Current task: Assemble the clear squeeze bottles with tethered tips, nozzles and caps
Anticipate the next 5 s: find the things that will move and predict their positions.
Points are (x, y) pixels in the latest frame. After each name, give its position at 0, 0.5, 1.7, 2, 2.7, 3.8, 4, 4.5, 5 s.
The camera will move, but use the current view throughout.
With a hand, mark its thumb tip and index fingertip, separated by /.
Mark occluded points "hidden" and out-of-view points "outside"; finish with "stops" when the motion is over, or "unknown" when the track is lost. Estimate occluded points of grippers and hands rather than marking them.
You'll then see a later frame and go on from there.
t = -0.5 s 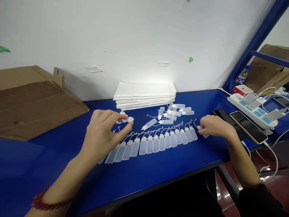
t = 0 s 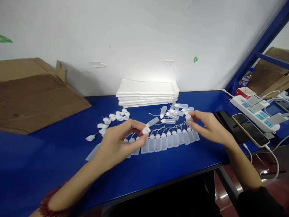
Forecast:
clear squeeze bottle with tethered tip: (190, 121) (170, 148) (172, 157) (174, 155) (173, 159) (173, 156) (173, 155) (176, 153) (175, 151)
white nozzle cap: (146, 130) (162, 148) (165, 158) (167, 158) hidden (168, 157) (169, 156) (168, 154) (164, 152)
left hand: (145, 133)/(145, 132) (159, 151)/(162, 152) (160, 159)/(165, 159) (161, 164)/(168, 164) (166, 163)/(161, 169) (167, 158)/(165, 163) (163, 160)/(169, 159) (166, 153)/(167, 163) (164, 152)/(167, 154)
right hand: (189, 121)/(188, 123) (173, 152)/(169, 156) (167, 162)/(171, 165) (164, 163)/(168, 166) (167, 164)/(174, 169) (167, 154)/(173, 161) (169, 157)/(169, 162) (171, 161)/(160, 147) (172, 160)/(163, 146)

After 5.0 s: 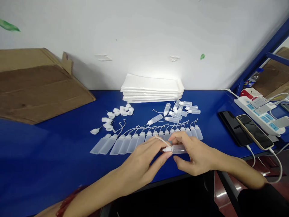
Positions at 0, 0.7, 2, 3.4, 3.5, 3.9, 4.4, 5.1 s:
clear squeeze bottle with tethered tip: (179, 149) (179, 153) (177, 145) (155, 115) stops
white nozzle cap: (168, 149) (169, 155) (167, 147) (148, 118) stops
left hand: (168, 149)/(172, 152) (167, 154)/(171, 154) (166, 149)/(172, 153) (148, 119)/(142, 127) (147, 119)/(145, 125) (130, 115)/(132, 114) (128, 114)/(129, 110) (125, 113)/(129, 109)
right hand: (175, 158)/(168, 143) (183, 147)/(178, 150) (179, 151)/(170, 145) (190, 120)/(189, 120) (190, 120)/(189, 121) (191, 120)/(190, 122) (190, 121)/(191, 124) (195, 120)/(197, 125)

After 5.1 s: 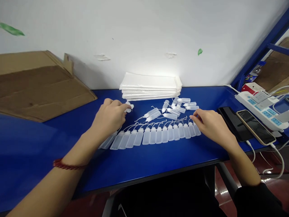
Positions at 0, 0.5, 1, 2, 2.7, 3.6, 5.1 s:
clear squeeze bottle with tethered tip: (197, 130) (197, 130) (198, 129) (170, 129) (169, 134) stops
white nozzle cap: (128, 110) (133, 110) (145, 114) (164, 131) (163, 136) stops
left hand: (125, 111)/(130, 107) (133, 111)/(133, 108) (145, 116)/(144, 114) (164, 133)/(168, 132) (161, 138)/(171, 137) (164, 138)/(170, 138) (166, 137)/(168, 139)
right hand: (193, 116)/(196, 121) (196, 117)/(199, 121) (198, 124)/(201, 128) (174, 132)/(162, 129) (172, 135)/(158, 129) (172, 134)/(162, 133) (172, 132)/(162, 129)

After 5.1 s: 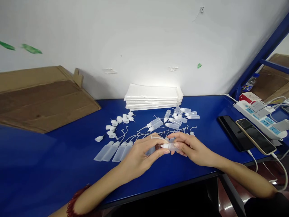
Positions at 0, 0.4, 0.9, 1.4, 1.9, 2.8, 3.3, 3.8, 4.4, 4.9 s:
clear squeeze bottle with tethered tip: (174, 146) (175, 148) (177, 151) (176, 152) (176, 152) (176, 152) stops
white nozzle cap: (166, 146) (166, 148) (171, 152) (169, 152) (168, 152) (169, 152) (169, 153) (169, 154) (169, 155) (170, 156)
left hand: (169, 148)/(171, 150) (169, 148)/(167, 156) (168, 151)/(170, 155) (171, 153)/(168, 161) (171, 155)/(174, 155) (168, 151)/(166, 164) (169, 154)/(173, 157) (169, 153)/(172, 160) (169, 156)/(171, 161) (168, 152)/(164, 170)
right hand: (175, 143)/(165, 140) (176, 149)/(166, 139) (174, 148)/(168, 140) (174, 150)/(169, 139) (174, 150)/(169, 139) (175, 151)/(169, 140) (174, 151)/(168, 140) (173, 152)/(168, 141) (174, 153)/(168, 142) (174, 155)/(168, 144)

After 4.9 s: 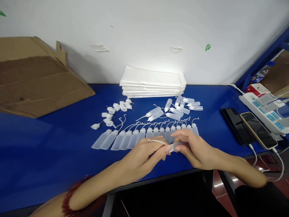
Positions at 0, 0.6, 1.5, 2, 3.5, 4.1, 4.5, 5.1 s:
clear squeeze bottle with tethered tip: (177, 146) (179, 144) (180, 147) (178, 141) (146, 104) stops
white nozzle cap: (171, 148) (170, 144) (169, 147) (169, 141) (142, 109) stops
white nozzle cap: hidden hidden hidden hidden hidden (121, 108) (140, 114) (148, 115)
left hand: (169, 145)/(165, 162) (170, 147)/(173, 152) (169, 149)/(170, 154) (166, 141)/(167, 141) (129, 109)/(119, 110) (124, 109)/(120, 109) (143, 115)/(140, 115) (148, 116)/(146, 115)
right hand: (176, 148)/(170, 137) (173, 146)/(169, 135) (176, 152)/(173, 149) (175, 144)/(172, 138) (195, 125)/(200, 129) (196, 125)/(199, 129) (195, 128)/(200, 128) (198, 128)/(199, 129)

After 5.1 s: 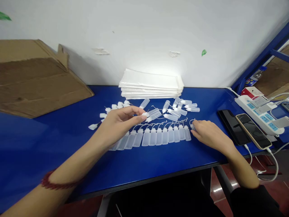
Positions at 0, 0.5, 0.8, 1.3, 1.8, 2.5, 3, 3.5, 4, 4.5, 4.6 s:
clear squeeze bottle with tethered tip: (194, 128) (175, 144) (169, 148) (178, 151) (173, 152) (176, 148) (176, 152) (179, 151) stops
white nozzle cap: (145, 115) (164, 129) (167, 132) (167, 138) (166, 139) (168, 145) (168, 148) (170, 149) stops
left hand: (146, 116)/(144, 115) (163, 131)/(164, 130) (167, 135)/(169, 135) (167, 139)/(169, 138) (165, 140)/(167, 140) (167, 145)/(172, 144) (170, 150)/(166, 153) (171, 151)/(169, 154) (171, 151)/(169, 156) stops
right hand: (195, 128)/(196, 130) (178, 140)/(167, 138) (174, 144)/(163, 145) (174, 144)/(162, 144) (170, 152)/(165, 145) (172, 149)/(166, 151) (171, 152)/(168, 154) (171, 152)/(171, 153) (169, 152)/(172, 152) (169, 151)/(172, 152) (170, 149)/(173, 152)

